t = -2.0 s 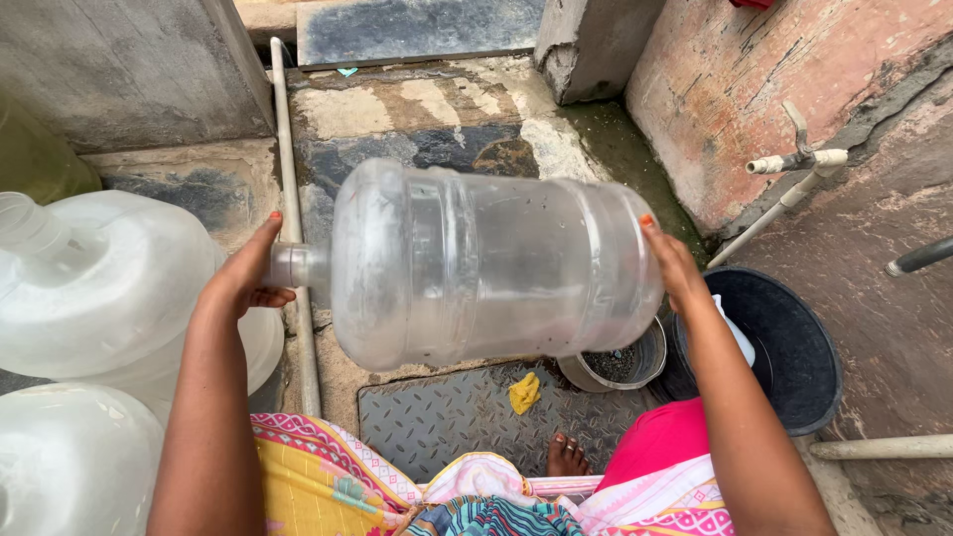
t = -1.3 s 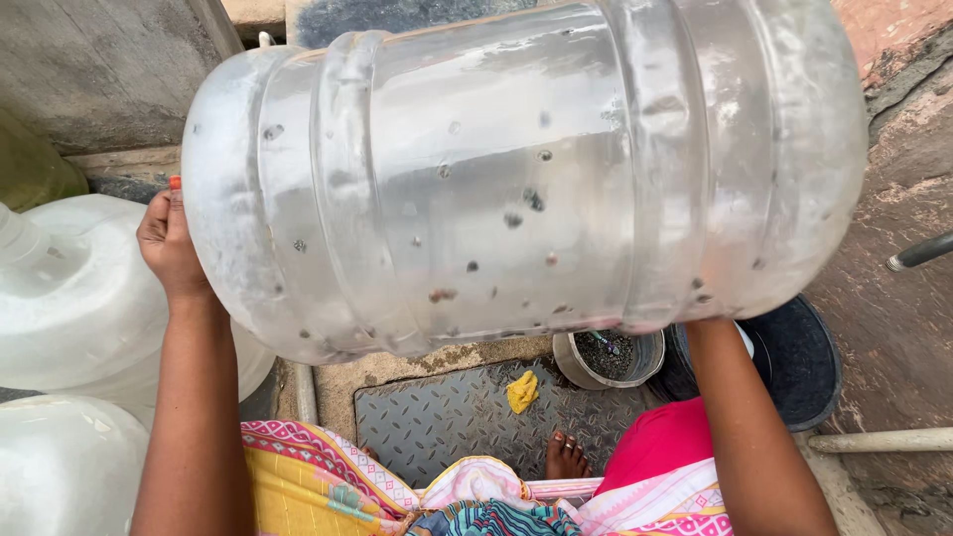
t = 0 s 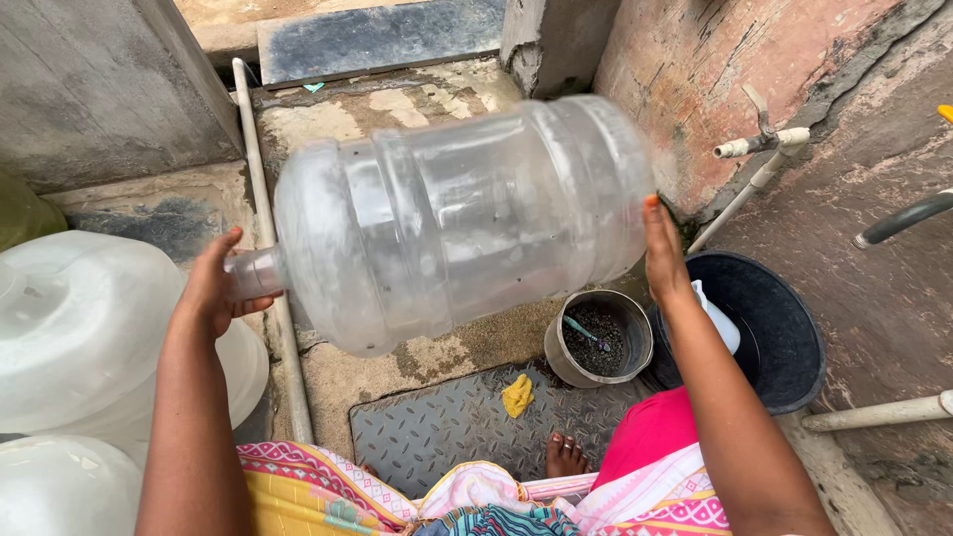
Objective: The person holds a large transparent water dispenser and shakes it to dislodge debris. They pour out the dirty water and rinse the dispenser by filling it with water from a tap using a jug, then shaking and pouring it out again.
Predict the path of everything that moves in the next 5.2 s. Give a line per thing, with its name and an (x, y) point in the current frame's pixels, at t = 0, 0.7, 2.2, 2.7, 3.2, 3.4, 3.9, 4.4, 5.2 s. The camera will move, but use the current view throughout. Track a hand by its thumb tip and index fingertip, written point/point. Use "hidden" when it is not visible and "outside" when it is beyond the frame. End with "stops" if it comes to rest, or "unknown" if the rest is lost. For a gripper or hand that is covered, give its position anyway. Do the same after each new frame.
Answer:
large clear water bottle with blue US lettering: (459, 220) (491, 169) (470, 274) (470, 139) (468, 268) (477, 283) (495, 151) (454, 275) (475, 180)
left hand: (236, 236)/(256, 254) (184, 231)/(202, 202) (253, 250)/(273, 297) (149, 241)/(134, 221) (262, 257)/(272, 268) (280, 251)/(286, 275) (90, 232)/(127, 220) (256, 267)/(273, 286) (203, 229)/(220, 221)
right hand: (655, 205)/(656, 194) (703, 203)/(692, 152) (616, 223)/(623, 230) (762, 192)/(725, 154) (645, 199)/(641, 226) (622, 202)/(629, 234) (716, 204)/(702, 162) (579, 239)/(599, 243) (705, 200)/(668, 165)

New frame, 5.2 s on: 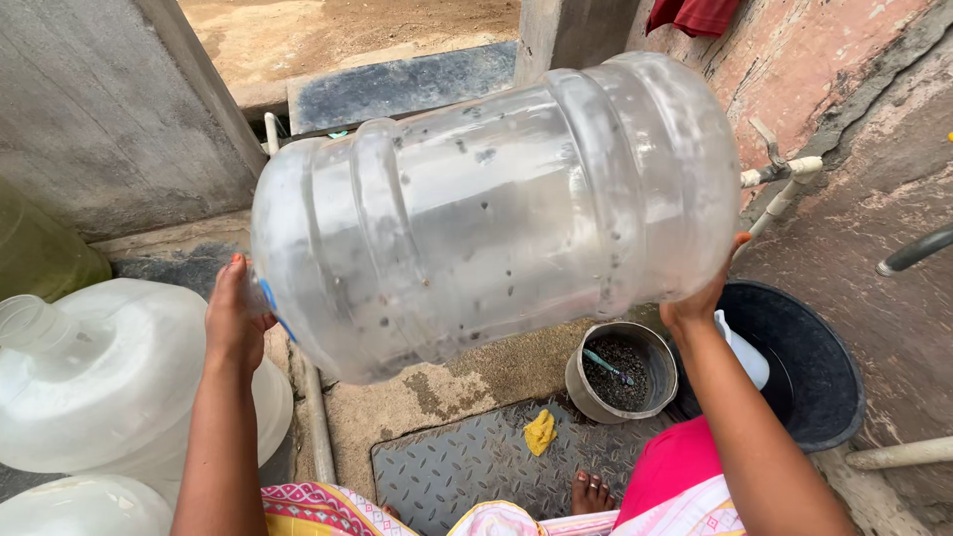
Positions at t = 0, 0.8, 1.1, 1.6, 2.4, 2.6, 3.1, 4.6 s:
large clear water bottle with blue US lettering: (491, 216) (489, 179) (467, 221) (469, 267) (471, 344) (471, 289) (487, 216) (459, 314)
left hand: (235, 263)/(251, 256) (173, 242)/(191, 240) (186, 239)/(215, 249) (240, 271)/(243, 267) (280, 287)/(293, 329) (256, 275)/(266, 285) (212, 250)/(221, 253) (277, 290)/(279, 307)
right hand: (718, 235)/(681, 199) (733, 239)/(702, 193) (696, 236)/(667, 209) (634, 254)/(634, 238) (594, 281)/(603, 308) (623, 249)/(626, 247) (709, 241)/(675, 212) (590, 272)/(600, 282)

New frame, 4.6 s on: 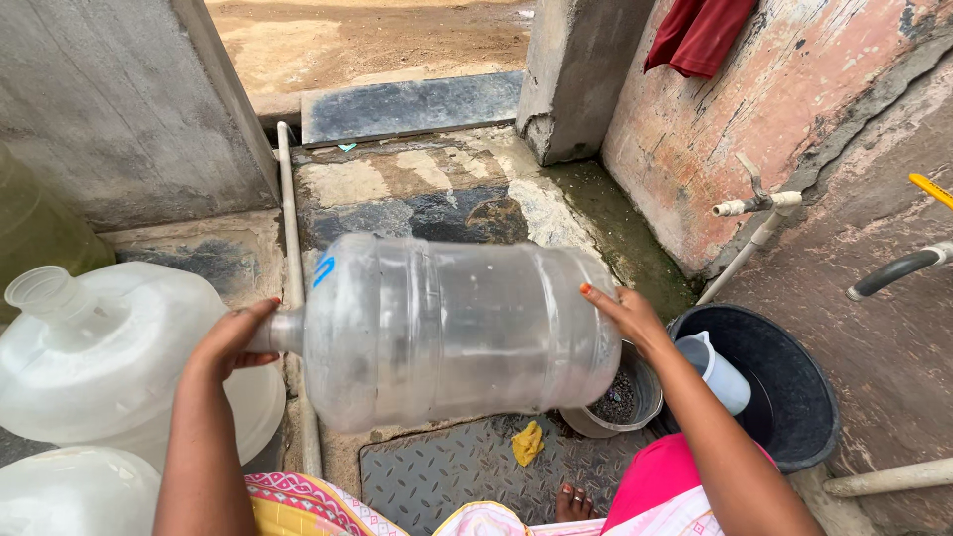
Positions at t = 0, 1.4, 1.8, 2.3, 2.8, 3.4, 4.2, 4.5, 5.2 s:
large clear water bottle with blue US lettering: (456, 331) (504, 243) (471, 293) (480, 203) (469, 262) (471, 207) (476, 353) (477, 198) (471, 363)
left hand: (277, 299)/(277, 317) (211, 268)/(211, 261) (250, 279)/(276, 311) (207, 276)/(198, 254) (239, 274)/(252, 287) (202, 278)/(195, 253) (304, 311)/(299, 348) (183, 264)/(189, 252) (305, 317)/(297, 359)
right hand: (584, 293)/(594, 304) (692, 274)/(669, 238) (654, 264)/(627, 257) (742, 267)/(690, 230) (681, 269)/(644, 248) (730, 261)/(679, 225) (597, 294)/(601, 313) (719, 262)/(682, 225) (591, 296)/(588, 310)

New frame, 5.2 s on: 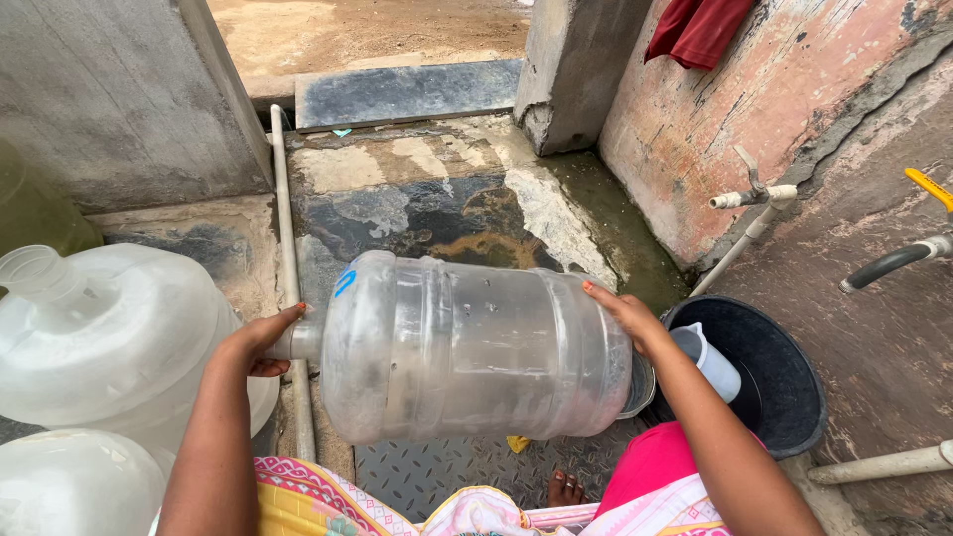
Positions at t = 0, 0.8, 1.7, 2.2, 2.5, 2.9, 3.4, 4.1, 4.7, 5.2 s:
large clear water bottle with blue US lettering: (469, 350) (472, 238) (492, 220) (401, 304) (401, 322) (431, 321) (395, 196) (427, 354) (441, 174) (414, 276)
left hand: (302, 301)/(294, 343) (236, 251)/(264, 271) (215, 242)/(219, 242) (237, 222)/(209, 211) (436, 253)/(413, 231) (440, 249)/(463, 235) (162, 214)/(208, 214) (315, 259)/(271, 281) (330, 199)/(238, 111) (289, 226)/(248, 213)
right hand: (590, 285)/(586, 300) (683, 253)/(657, 237) (688, 258)/(660, 226) (556, 300)/(545, 326) (517, 317)/(532, 279) (426, 300)/(455, 257) (526, 161)/(550, 110) (582, 339)/(574, 369) (669, 223)/(635, 217) (606, 265)/(589, 293)

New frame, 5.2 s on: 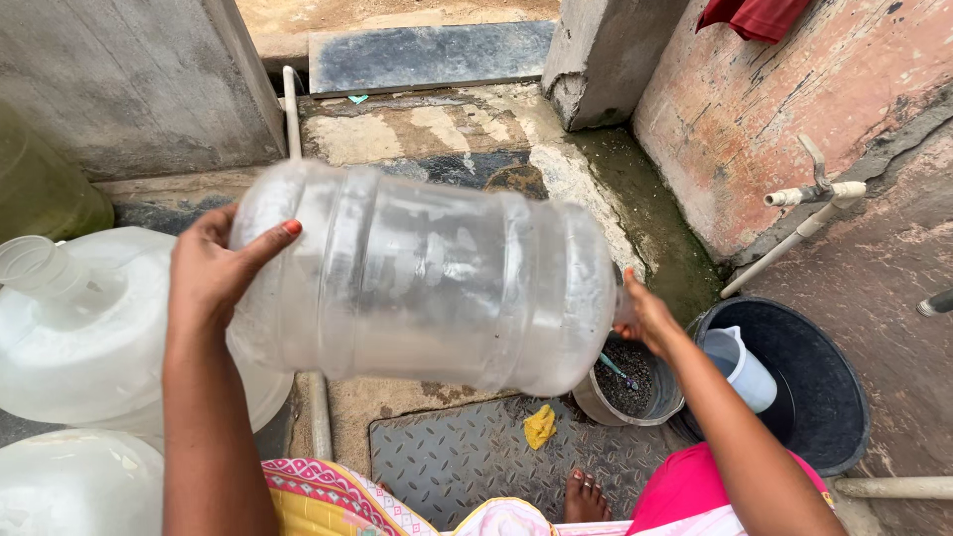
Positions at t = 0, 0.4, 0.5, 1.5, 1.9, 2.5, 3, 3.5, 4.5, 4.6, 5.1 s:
large clear water bottle with blue US lettering: (429, 280) (483, 187) (481, 197) (492, 205) (457, 352) (461, 180) (464, 327) (515, 175) (493, 198) (483, 229) (469, 191)
left hand: (299, 230)/(255, 210) (316, 291)/(215, 156) (327, 252)/(251, 150) (355, 283)/(296, 191) (350, 283)/(310, 308) (297, 309)/(198, 202) (352, 276)/(312, 293) (324, 313)/(254, 207) (335, 270)/(284, 204) (339, 242)/(300, 221) (250, 213)/(264, 201)
right hand: (630, 272)/(609, 299) (747, 237)/(689, 212) (709, 252)/(661, 245) (719, 234)/(678, 231) (622, 302)/(614, 336) (761, 235)/(728, 224) (640, 284)/(626, 317) (796, 216)/(733, 200) (725, 230)/(692, 213) (692, 239)/(660, 248) (728, 229)/(703, 220)

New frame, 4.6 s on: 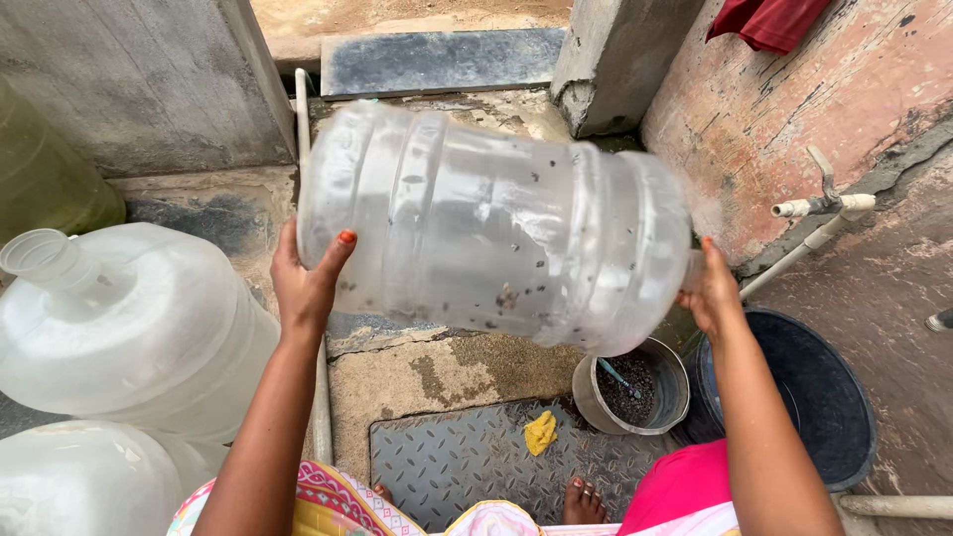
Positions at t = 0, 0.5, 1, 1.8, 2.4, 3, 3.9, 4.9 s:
large clear water bottle with blue US lettering: (494, 231) (481, 193) (497, 262) (496, 193) (483, 230) (498, 234) (499, 203) (485, 220)
left hand: (350, 244)/(313, 222) (262, 216)/(277, 204) (361, 238)/(330, 233) (335, 291)/(258, 196) (297, 251)/(283, 239) (340, 254)/(324, 233) (331, 259)/(307, 222) (355, 255)/(310, 221)
right hand: (710, 242)/(676, 250) (747, 232)/(722, 223) (695, 244)/(669, 270) (761, 241)/(727, 223) (732, 225)/(704, 230) (733, 231)/(700, 248) (753, 224)/(703, 229) (707, 236)/(672, 254)

